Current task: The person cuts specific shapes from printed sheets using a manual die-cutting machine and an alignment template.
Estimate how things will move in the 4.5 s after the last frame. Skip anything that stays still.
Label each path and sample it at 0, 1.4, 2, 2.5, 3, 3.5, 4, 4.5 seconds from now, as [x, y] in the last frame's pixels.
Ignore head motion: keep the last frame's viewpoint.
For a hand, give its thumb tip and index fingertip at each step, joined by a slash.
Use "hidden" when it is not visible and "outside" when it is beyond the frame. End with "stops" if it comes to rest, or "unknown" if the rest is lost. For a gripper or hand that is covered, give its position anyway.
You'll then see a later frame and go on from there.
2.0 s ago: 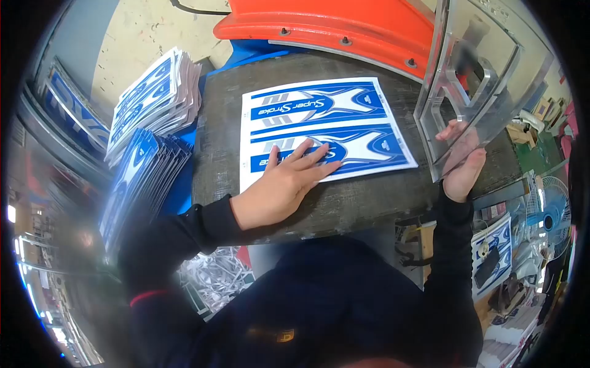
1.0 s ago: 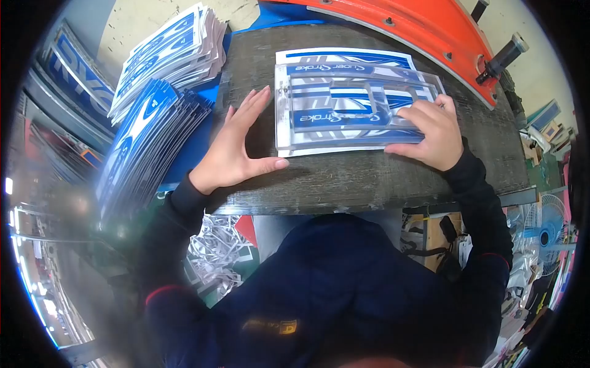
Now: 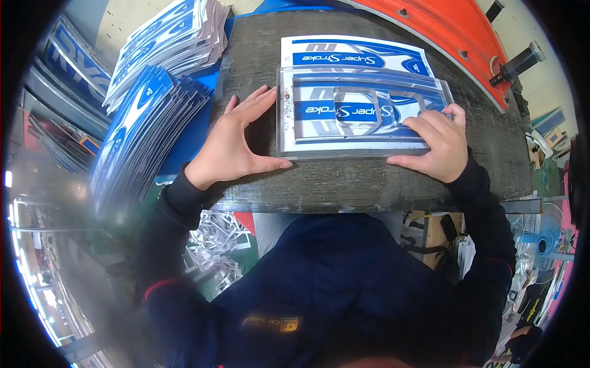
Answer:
clear acrylic cutting die template: [363, 111] [398, 118] [398, 118] [397, 116] [381, 118] [385, 112] [373, 112] [375, 110]
left hand: [284, 169]/[276, 92] [289, 169]/[276, 94] [289, 170]/[277, 94] [286, 170]/[276, 94] [290, 169]/[277, 94] [282, 172]/[274, 89] [284, 173]/[279, 97] [268, 138]/[261, 84]
right hand: [392, 162]/[411, 123] [439, 160]/[457, 102] [438, 160]/[456, 103] [438, 163]/[453, 106] unknown

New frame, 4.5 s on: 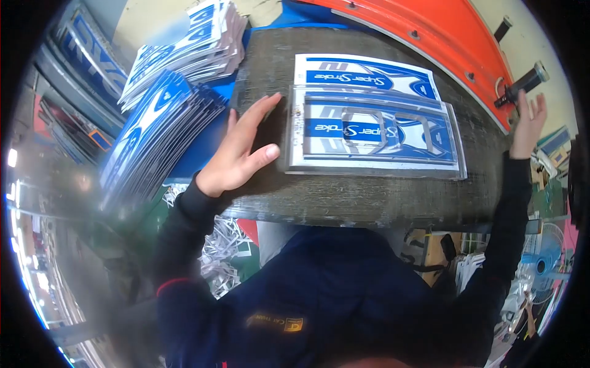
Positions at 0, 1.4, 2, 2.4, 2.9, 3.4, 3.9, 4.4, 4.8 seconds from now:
orange press swing head with black handles: [438, 32] [416, 88] [401, 111] [404, 108] [394, 98] [389, 90] [411, 63] [422, 34] [438, 26]
left hand: [280, 152]/[276, 99] [355, 170]/[356, 2] [245, 44]/outside [238, 67]/[184, 32] [234, 72]/[190, 38] [280, 153]/[251, 76] [301, 184]/[274, 101] [303, 183]/[283, 111] [302, 184]/[284, 112]
right hand: [522, 90]/[539, 95] [492, 107]/[509, 59] [520, 78]/[548, 74] [503, 81]/[533, 77] [504, 81]/[533, 78] [511, 75]/[543, 70] unknown

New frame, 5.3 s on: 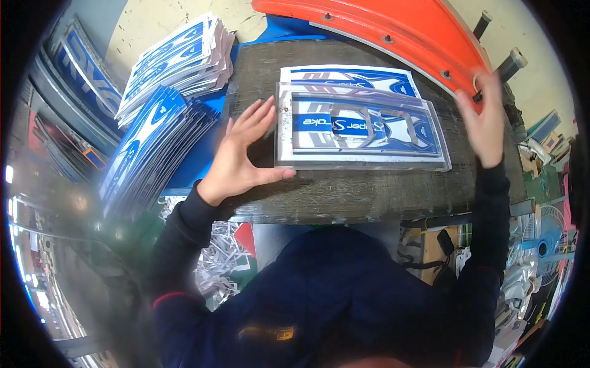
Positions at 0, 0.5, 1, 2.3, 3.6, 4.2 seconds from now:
clear acrylic cutting die template: [365, 127] [361, 119] [407, 72] [488, 111] [481, 94] [421, 74]
white-bordered printed sheet: [355, 109] [355, 109] [355, 109] [355, 109] [355, 109] [362, 138]
blue SuperStroke label: [365, 129] [365, 129] [365, 129] [385, 144] [144, 129] [144, 129]
blue SuperStroke label: [352, 83] [352, 83] [352, 83] [352, 83] [352, 83] [362, 111]
left hand: [289, 178]/[275, 109] [286, 164]/[275, 90] [290, 182]/[286, 112] [357, 163]/[365, 137] [141, 126]/[120, 101] [293, 147]/[297, 108]
right hand: [461, 92]/[474, 70] [390, 170]/[401, 134] [435, 138]/[441, 117] [506, 164]/[472, 128] [504, 166]/[475, 131] [454, 147]/[467, 117]

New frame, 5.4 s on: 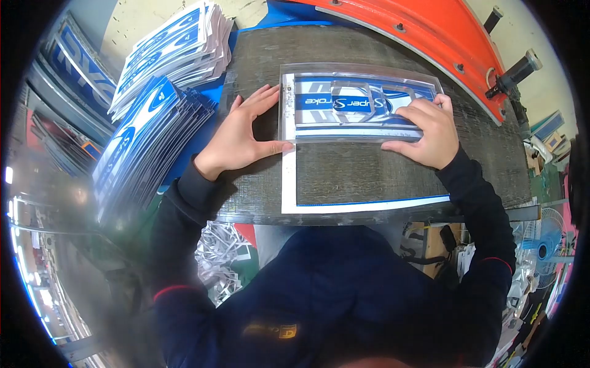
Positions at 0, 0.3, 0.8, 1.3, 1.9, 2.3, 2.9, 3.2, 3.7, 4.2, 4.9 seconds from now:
clear acrylic cutting die template: [363, 104] [363, 104] [364, 106] [374, 106] [381, 109] [381, 109] [379, 110] [377, 111] [380, 108] [370, 106] [369, 106]
right hand: [386, 149]/[402, 113] [387, 150]/[402, 114] [387, 149]/[403, 114] [431, 146]/[446, 85] [429, 148]/[442, 95] [429, 149]/[440, 95] [427, 149]/[441, 96] [427, 149]/[441, 96] [429, 149]/[441, 96] [430, 150]/[439, 95] [507, 81]/[532, 82]

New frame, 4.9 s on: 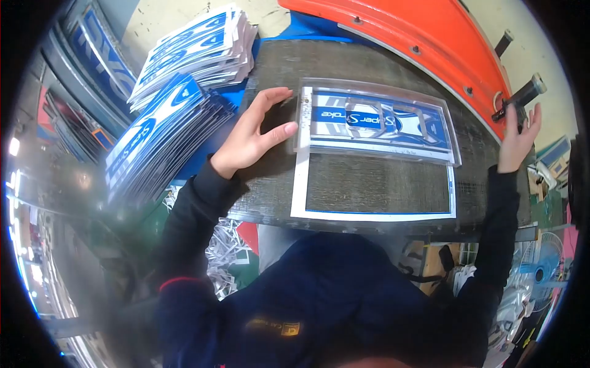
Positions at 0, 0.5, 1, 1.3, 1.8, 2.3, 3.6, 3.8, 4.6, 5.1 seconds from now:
orange press swing head with black handles: [433, 41] [419, 20] [421, 54] [409, 75] [397, 96] [374, 93] [395, 95] [399, 91] [432, 54] [433, 46]
left hand: [295, 128]/[287, 91] [286, 114]/[288, 87] [287, 115]/[278, 72] [337, 135]/[332, 27] [288, 54]/outside [223, 40]/[204, 50] [263, 91]/[270, 73] [304, 144]/[278, 80] [309, 160]/[289, 88] [306, 157]/[289, 87]
right hand: [512, 105]/[536, 106] [520, 80]/[518, 85] [508, 103]/[500, 105] [489, 138]/[477, 91] [522, 84]/[539, 73] [507, 91]/[523, 81] [522, 85]/[542, 74] [523, 80]/[542, 76] [536, 85]/[522, 87] [533, 72]/[526, 76]

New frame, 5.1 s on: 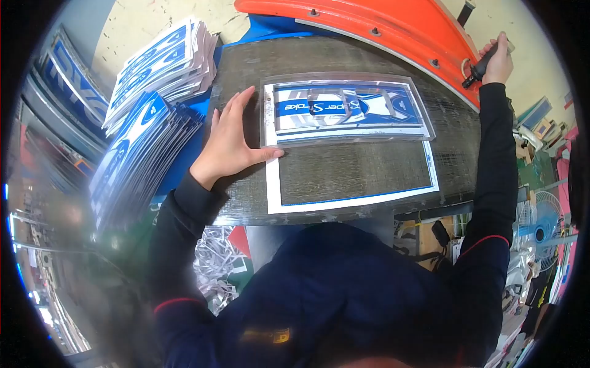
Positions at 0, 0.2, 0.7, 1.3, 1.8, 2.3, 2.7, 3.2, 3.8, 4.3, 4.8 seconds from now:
clear acrylic cutting die template: [348, 109] [348, 109] [341, 105] [426, 42] [454, 59] [456, 65] [457, 67] [460, 48] [469, 47] [481, 104] hidden
orange press swing head with black handles: [392, 26] [394, 25] [380, 16] stops
white-bordered printed sheet: [350, 140] [350, 140] [350, 140] [350, 140] [350, 140] [350, 140] [350, 140] [350, 140] [350, 140] [272, 76] hidden
blue SuperStroke label: [348, 108] [348, 108] [348, 108] [348, 108] [348, 109] [349, 107] [362, 113] [136, 63] [122, 153] stops
left hand: [275, 154]/[250, 88] [276, 155]/[252, 90] [277, 156]/[252, 88] [278, 149]/[269, 109] [295, 109]/[288, 87] [305, 111]/[299, 89] [332, 123]/[326, 121] [88, 119]/[89, 114] [224, 167]/[207, 120] [136, 40]/[162, 39] unknown
right hand: [499, 34]/[492, 39] [467, 50]/[487, 50] [371, 143]/[377, 113] [442, 93]/[425, 81] [469, 105]/[442, 84] [468, 110]/[439, 88] [470, 111]/[441, 89] [470, 116]/[443, 89] [490, 129]/[470, 87] [500, 155]/[478, 119] unknown

